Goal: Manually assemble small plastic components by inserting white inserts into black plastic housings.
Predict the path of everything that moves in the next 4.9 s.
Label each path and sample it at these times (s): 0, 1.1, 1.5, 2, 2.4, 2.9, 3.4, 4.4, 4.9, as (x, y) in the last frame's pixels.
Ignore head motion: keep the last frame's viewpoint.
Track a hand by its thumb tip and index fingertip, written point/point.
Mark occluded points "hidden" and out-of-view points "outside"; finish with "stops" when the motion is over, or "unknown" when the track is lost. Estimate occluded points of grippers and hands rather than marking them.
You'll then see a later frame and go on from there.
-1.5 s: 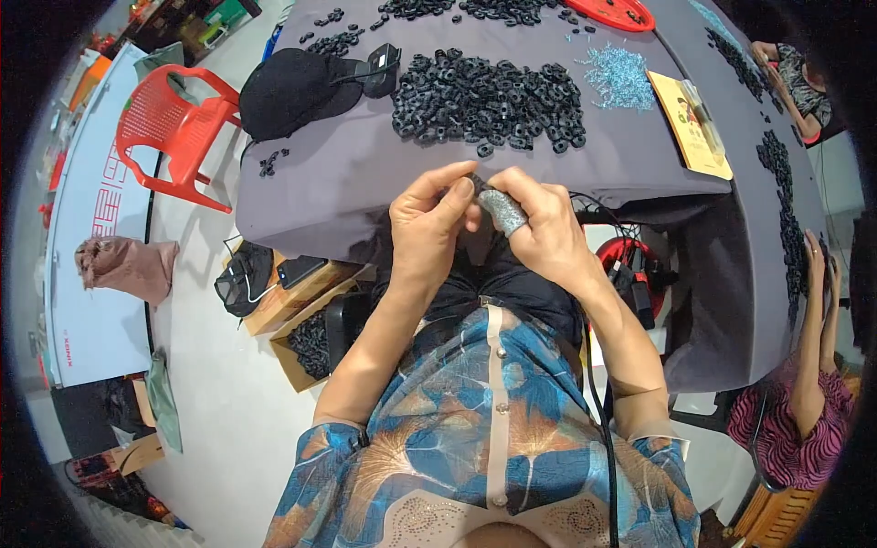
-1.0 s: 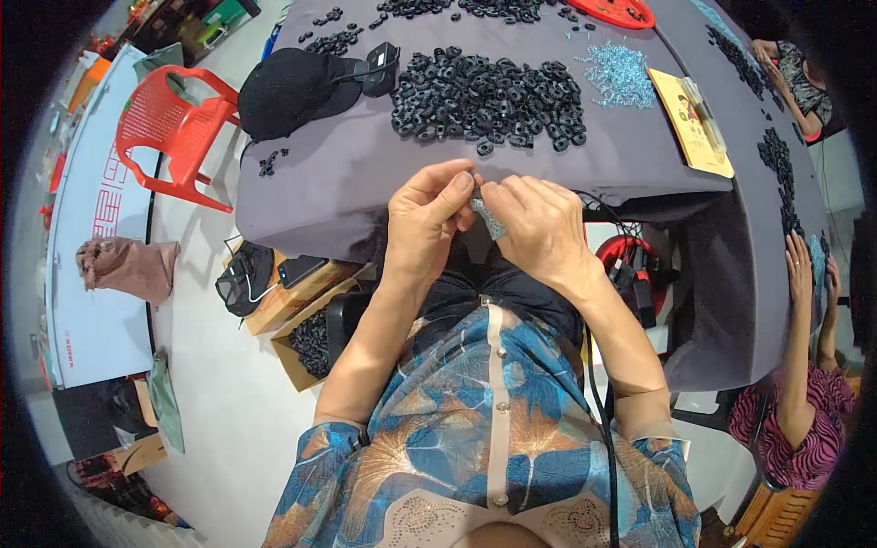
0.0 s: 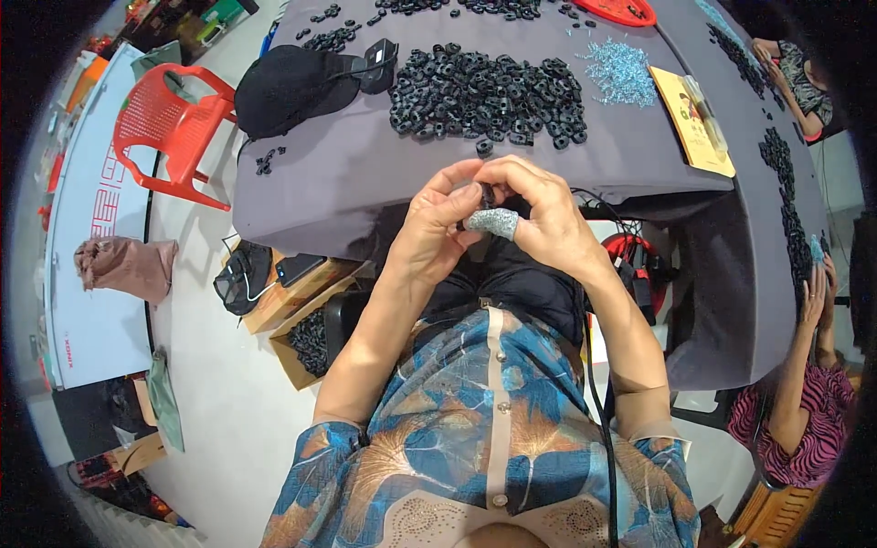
black plastic housing: (485, 195) (464, 187) (398, 176) hidden hidden hidden hidden hidden hidden
left hand: (475, 184)/(482, 163) (452, 168)/(463, 158) (386, 161)/(398, 148) (297, 292)/(300, 282) (292, 292)/(288, 284) (364, 203)/(368, 194) (499, 255)/(502, 251) (472, 265)/(475, 260) (471, 264)/(475, 261)
right hand: (491, 214)/(488, 180) (487, 198)/(479, 159) (505, 196)/(489, 174) (507, 190)/(488, 181) (500, 204)/(481, 190) (528, 181)/(514, 166) (615, 120)/(607, 103) (607, 113)/(602, 99) (618, 112)/(614, 93)

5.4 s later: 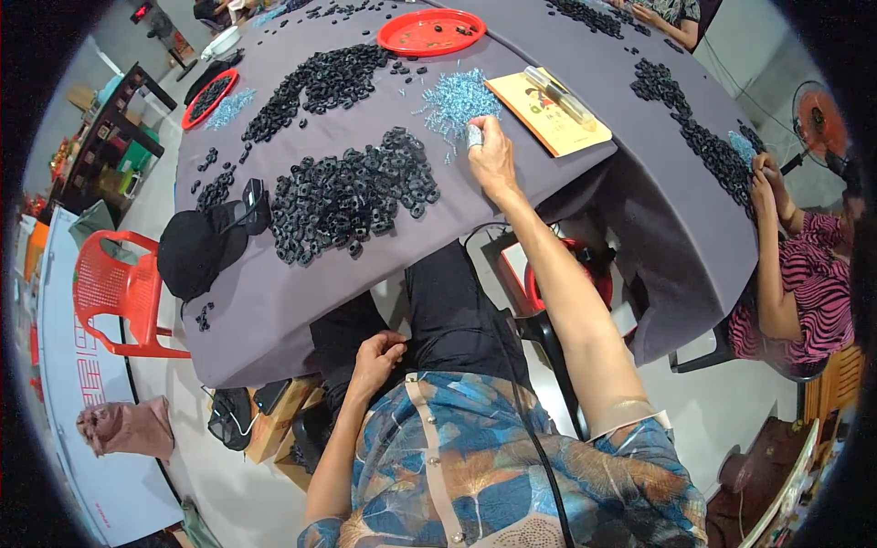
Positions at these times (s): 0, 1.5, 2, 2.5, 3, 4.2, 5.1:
left hand: (402, 346)/(405, 341) (403, 347)/(405, 343) (406, 345)/(410, 341) (413, 343)/(414, 338) (409, 336)/(414, 333) (304, 214)/(308, 210) (305, 170)/(305, 168)
right hand: (478, 137)/(475, 123) (480, 127)/(476, 113) (466, 178)/(460, 176) (454, 207)/(447, 206) (421, 112)/(399, 98) (439, 178)/(427, 170) (451, 183)/(443, 172)

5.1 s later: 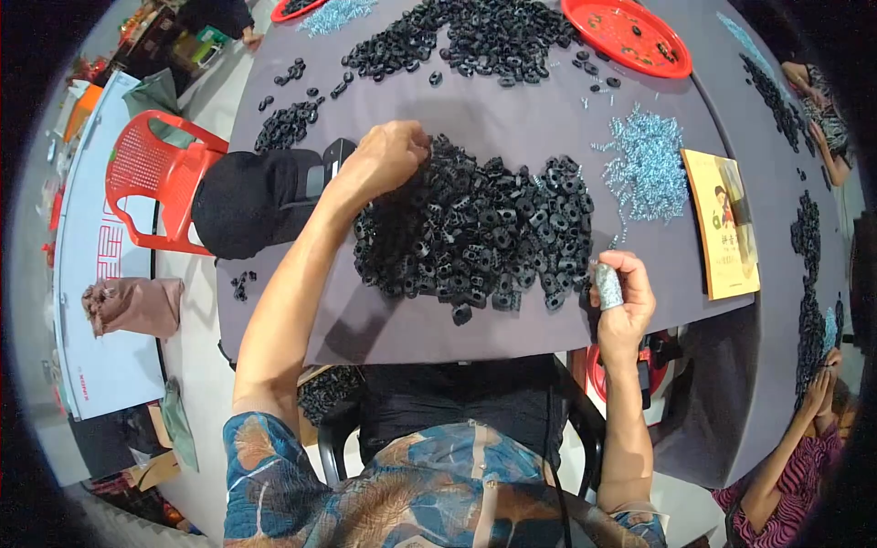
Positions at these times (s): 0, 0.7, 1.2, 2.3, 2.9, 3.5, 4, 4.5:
black plastic housing: hidden hidden hidden (426, 353) (428, 362) (437, 363) (410, 317) (413, 321)
left hand: (421, 148)/(421, 141) (421, 162)/(425, 149) (409, 152)/(406, 152) (415, 355)/(429, 335) (421, 361)/(431, 344) (427, 358)/(440, 347) (399, 315)/(413, 306) (398, 318)/(414, 309)
right hand: (604, 274)/(603, 259) (604, 265)/(602, 250) (604, 254)/(602, 244) (502, 356)/(467, 338) (470, 376)/(436, 363) (448, 363)/(446, 355) (454, 177)/(449, 167) (445, 126)/(431, 126)

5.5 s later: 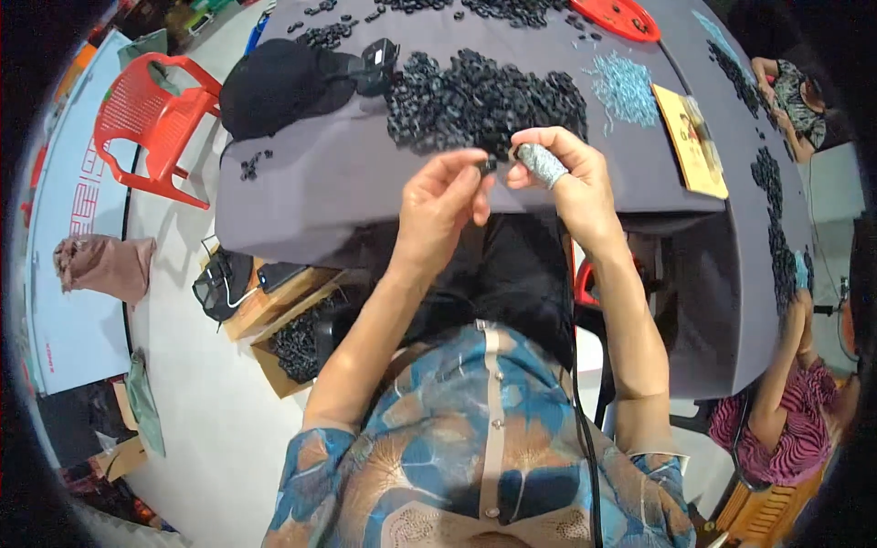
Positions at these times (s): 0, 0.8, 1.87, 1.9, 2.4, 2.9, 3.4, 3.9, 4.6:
black plastic housing: (488, 164) (509, 197) (511, 204) (510, 205) (512, 211) (513, 211) (503, 209) stops
small black plastic insert: (514, 153) (523, 197) (519, 203) (519, 205) hidden hidden hidden hidden hidden
left hand: (471, 166)/(481, 153) (503, 202)/(510, 185) (505, 206)/(514, 192) (505, 206)/(514, 193) (508, 210)/(517, 201) (503, 204)/(515, 191) (493, 199)/(503, 187) (495, 200)/(502, 180) (500, 208)/(503, 184)
right hand: (528, 148)/(514, 137) (539, 201)/(530, 183) (541, 213)/(530, 199) (539, 212)/(529, 200) (528, 213)/(525, 207) (531, 216)/(526, 223) (524, 229)/(513, 223) (525, 223)/(515, 221) (531, 230)/(521, 225)

